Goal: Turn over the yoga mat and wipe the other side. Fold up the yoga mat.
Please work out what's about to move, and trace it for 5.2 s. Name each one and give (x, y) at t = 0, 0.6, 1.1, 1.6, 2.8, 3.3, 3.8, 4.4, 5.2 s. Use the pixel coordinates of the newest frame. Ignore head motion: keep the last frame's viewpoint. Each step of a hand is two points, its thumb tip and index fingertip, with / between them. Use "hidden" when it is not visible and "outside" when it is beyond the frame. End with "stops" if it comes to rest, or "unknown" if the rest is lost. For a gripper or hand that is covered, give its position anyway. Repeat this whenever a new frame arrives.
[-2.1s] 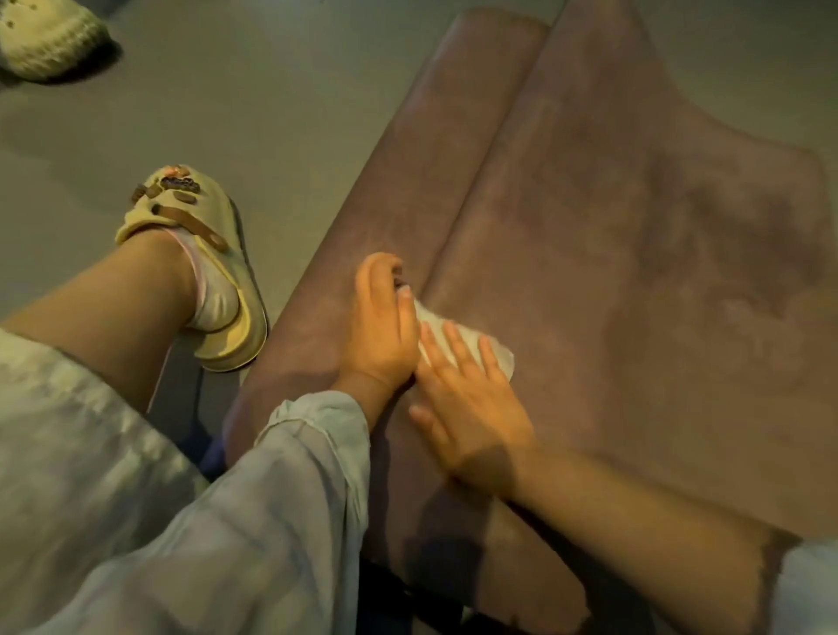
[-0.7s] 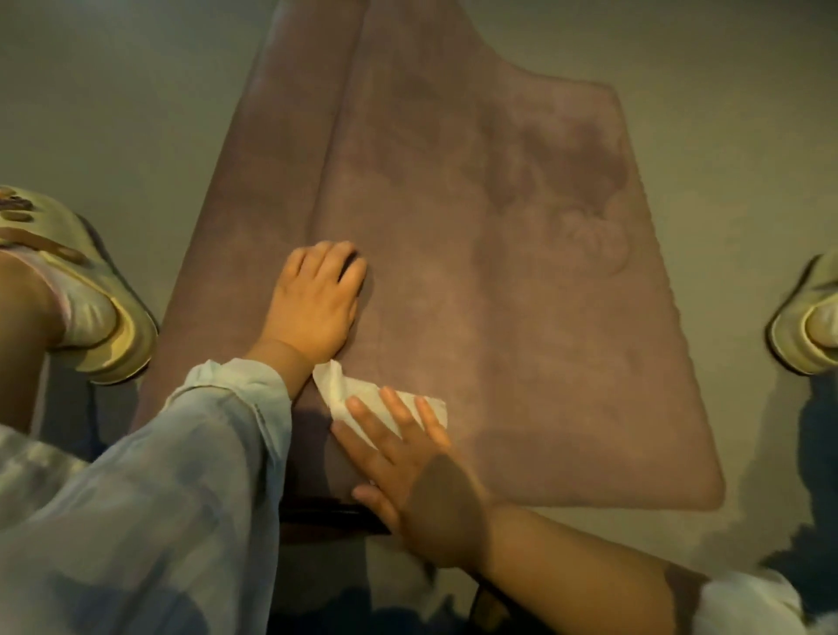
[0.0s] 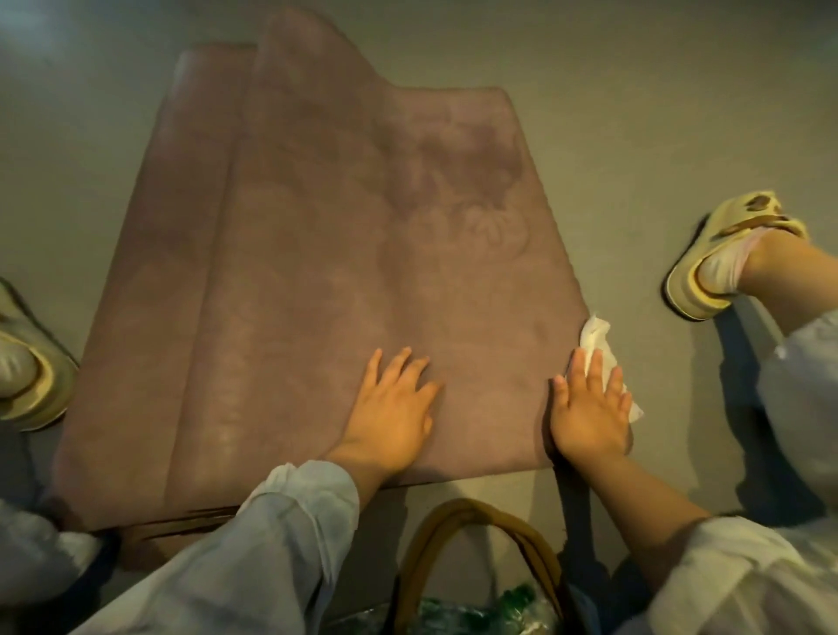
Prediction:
purple and black yoga mat: (334, 281) (334, 281) (334, 281) (360, 276) (279, 271) (284, 291) (255, 266) (274, 269) (268, 233)
white wet wipe: (605, 363) (426, 401) (454, 578) (406, 587) stops
left hand: (432, 395)/(446, 362) (408, 433)/(421, 373) (364, 447)/(361, 374) (296, 321)/(231, 257) (206, 381)/(202, 329) (187, 526)/(225, 419) (207, 523)/(211, 430) (208, 451)/(226, 428) (49, 331)/(40, 283)
right hand: (558, 376)/(581, 346) (439, 427)/(414, 398) (433, 585)/(419, 545) (357, 381)/(365, 326) (193, 411)/(209, 346) (285, 522)/(225, 436) (265, 465)/(232, 459) (280, 473)/(258, 360) (263, 245)/(233, 181)

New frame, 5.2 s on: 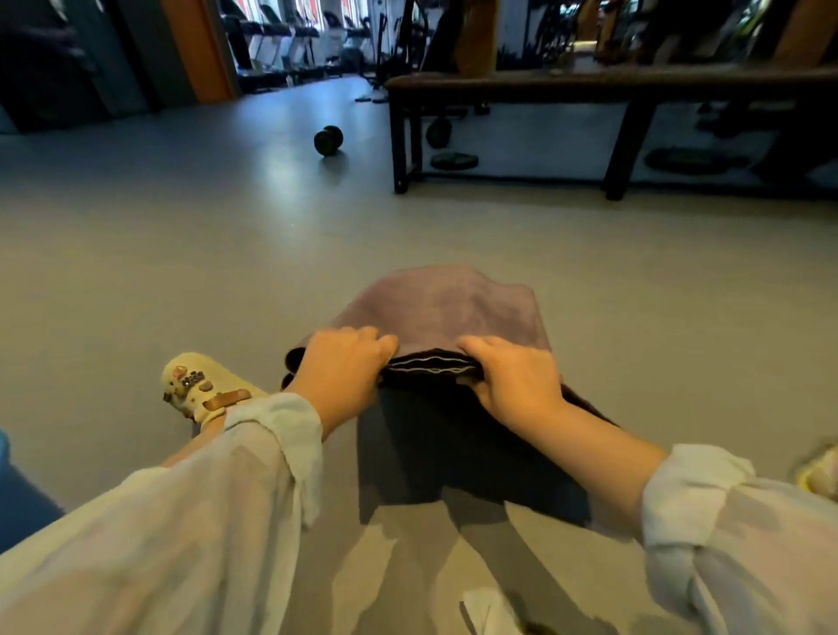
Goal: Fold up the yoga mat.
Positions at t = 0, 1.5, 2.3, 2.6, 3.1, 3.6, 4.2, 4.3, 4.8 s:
purple and black yoga mat: (452, 367) (740, 44) (594, 368) (585, 367) (583, 368) (599, 404) (592, 405) (587, 408) (577, 406)
left hand: (366, 386)/(376, 365) outside (529, 459)/(540, 397) (506, 481)/(530, 422) (491, 466)/(534, 438) (524, 519)/(566, 489) (447, 419)/(500, 398) (419, 457)/(477, 432) (476, 530)/(501, 462)
right hand: (462, 370)/(456, 339) outside (586, 407)/(593, 382) (572, 502)/(575, 444) (605, 508)/(563, 450) (658, 548)/(612, 509) (527, 520)/(515, 446) (512, 548)/(496, 469) (572, 584)/(565, 495)

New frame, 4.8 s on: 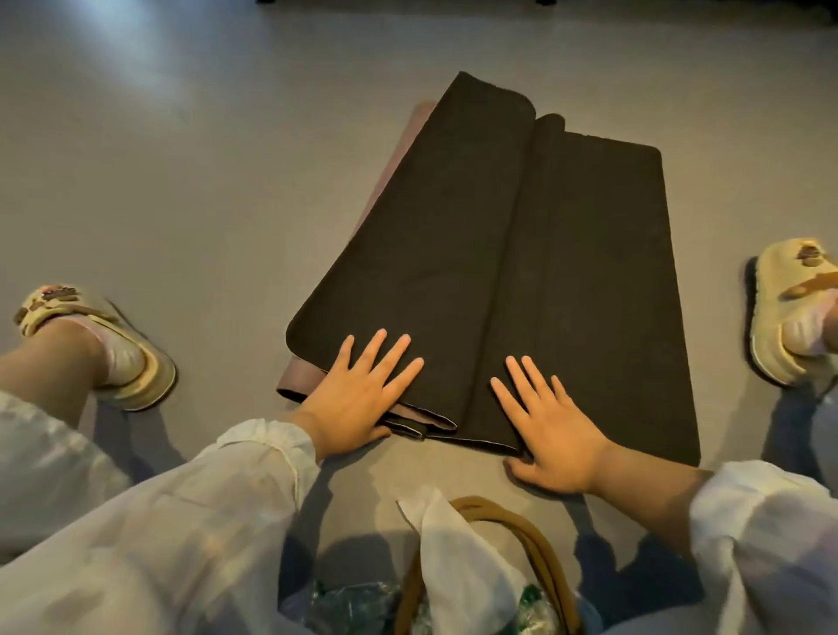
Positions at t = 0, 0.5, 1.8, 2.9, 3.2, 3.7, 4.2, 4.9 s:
purple and black yoga mat: (504, 275) (511, 276) (560, 295) (540, 283) (507, 292) (481, 265) (472, 269) (371, 285)
white wet wipe: (461, 563) (461, 563) (456, 582) (478, 276) (495, 184) (428, 268) (412, 251) (362, 259)
left hand: (402, 427)/(422, 352) (374, 407)/(432, 363) (460, 424)/(474, 385) (424, 327)/(457, 323) (371, 396)/(396, 387) (368, 288)/(371, 247) (332, 309)/(372, 261) (198, 342)/(187, 304)
right hand: (502, 456)/(493, 374) (548, 408)/(487, 380) (458, 556)/(423, 547) (512, 258)/(507, 273) (528, 168)/(526, 178) (423, 261)/(413, 238) (424, 239)/(402, 229) (358, 240)/(350, 222)

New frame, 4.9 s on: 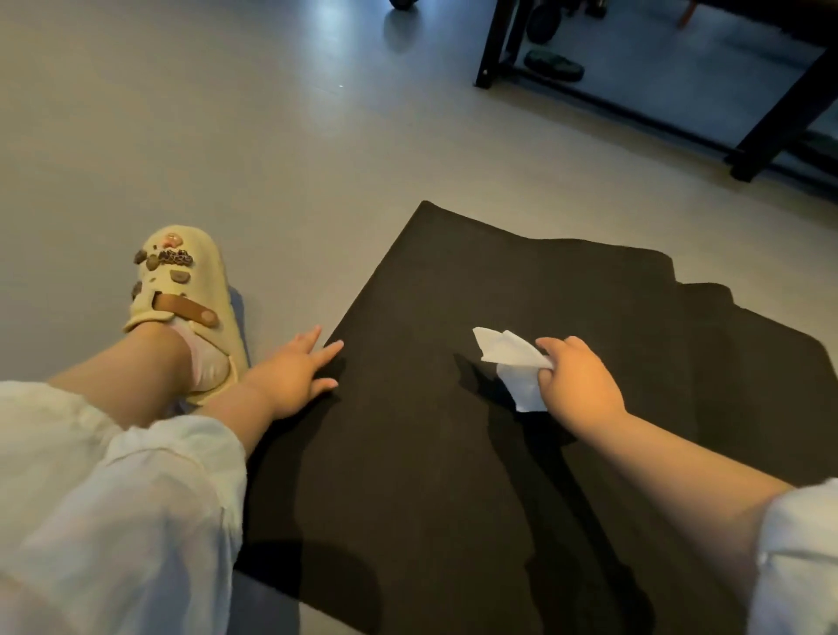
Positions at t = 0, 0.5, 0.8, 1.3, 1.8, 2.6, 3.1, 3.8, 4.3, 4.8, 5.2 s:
purple and black yoga mat: (550, 419) (481, 381) (462, 389) (462, 389) (462, 389) (462, 389) (462, 389) (462, 389) (459, 393) (486, 414) (537, 427)
white wet wipe: (517, 365) (457, 313) (387, 264) (360, 322) (348, 382) (348, 475) (463, 354) (397, 297) (304, 416) (209, 588) (315, 486)
left hand: (335, 378)/(339, 333) (316, 395)/(327, 356) (311, 389)/(322, 357) (295, 390)/(311, 367) (297, 385)/(302, 357) (300, 386)/(312, 359) (306, 387)/(313, 360) (294, 384)/(309, 362) (288, 374)/(320, 340) (263, 443)/(299, 406) (333, 430)/(363, 375)
right hand: (544, 359)/(537, 334) (481, 315)/(480, 301) (408, 287)/(410, 253) (359, 341)/(349, 313) (361, 377)/(338, 377) (350, 503)/(340, 455) (452, 385)/(459, 352) (385, 325)/(396, 297) (270, 458)/(265, 412) (233, 573)/(219, 577) (357, 460)/(387, 403)

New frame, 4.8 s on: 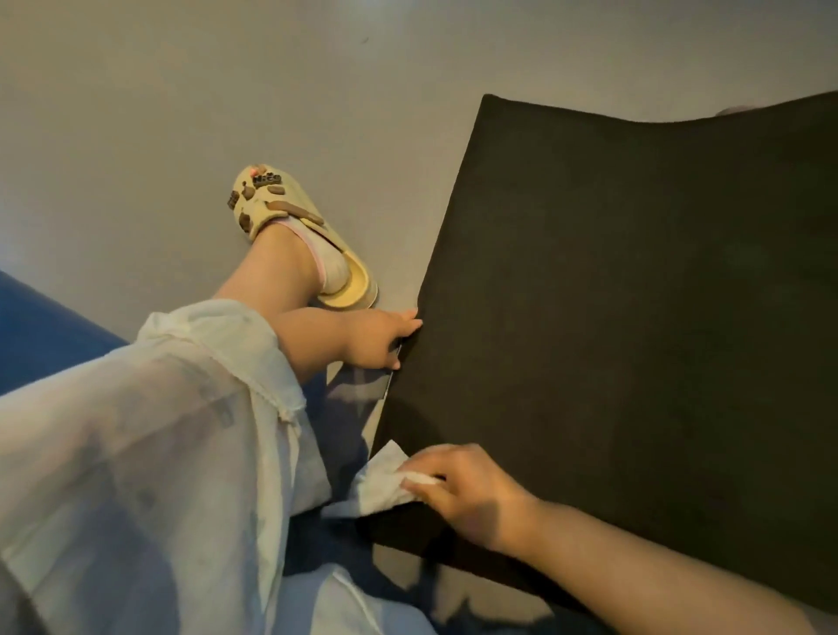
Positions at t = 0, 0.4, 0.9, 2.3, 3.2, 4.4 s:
purple and black yoga mat: (615, 327) (676, 345) stops
white wet wipe: (380, 484) (457, 399) (476, 385) (527, 443) (587, 513) (458, 337)
left hand: (402, 360)/(426, 323) (474, 346)/(498, 289) (486, 392)/(495, 337) (499, 485)/(491, 426) (573, 556)/(569, 492) (487, 368)/(470, 323)
right hand: (403, 474)/(388, 477) (499, 375)/(523, 317) (538, 515)/(555, 475) (623, 471)/(569, 403) (631, 456)/(621, 401) (708, 445)/(699, 392)

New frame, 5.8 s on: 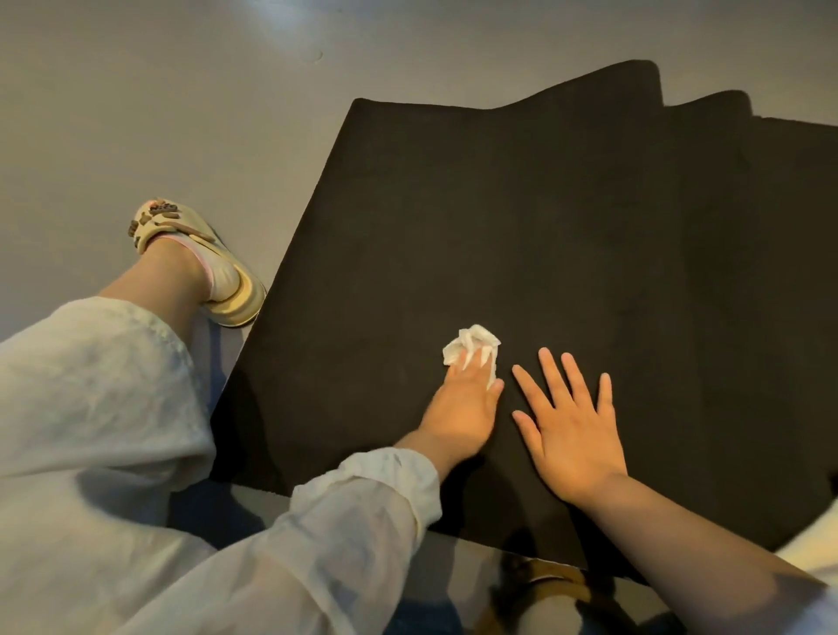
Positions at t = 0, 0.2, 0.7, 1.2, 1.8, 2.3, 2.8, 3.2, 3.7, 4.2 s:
white wet wipe: (473, 350) (390, 285) (394, 274) (318, 231) (500, 257) (482, 415) (480, 455) (550, 356) (542, 246) (500, 389)
left hand: (499, 377)/(499, 335) (406, 308)/(384, 279) (422, 287)/(397, 263) (345, 248)/(308, 230) (529, 290)/(520, 255) (467, 467)/(489, 421) (457, 428)/(481, 441) (466, 425)/(463, 330) (446, 438)/(472, 356) (447, 439)/(471, 357)
right hand: (518, 408)/(521, 366) (542, 367)/(546, 348) (535, 360)/(543, 322) (536, 369)/(547, 333) (542, 365)/(549, 335) (546, 357)/(553, 320) (460, 482)/(454, 414) (587, 367)/(553, 332) (567, 251)/(551, 216) (503, 409)/(483, 411)

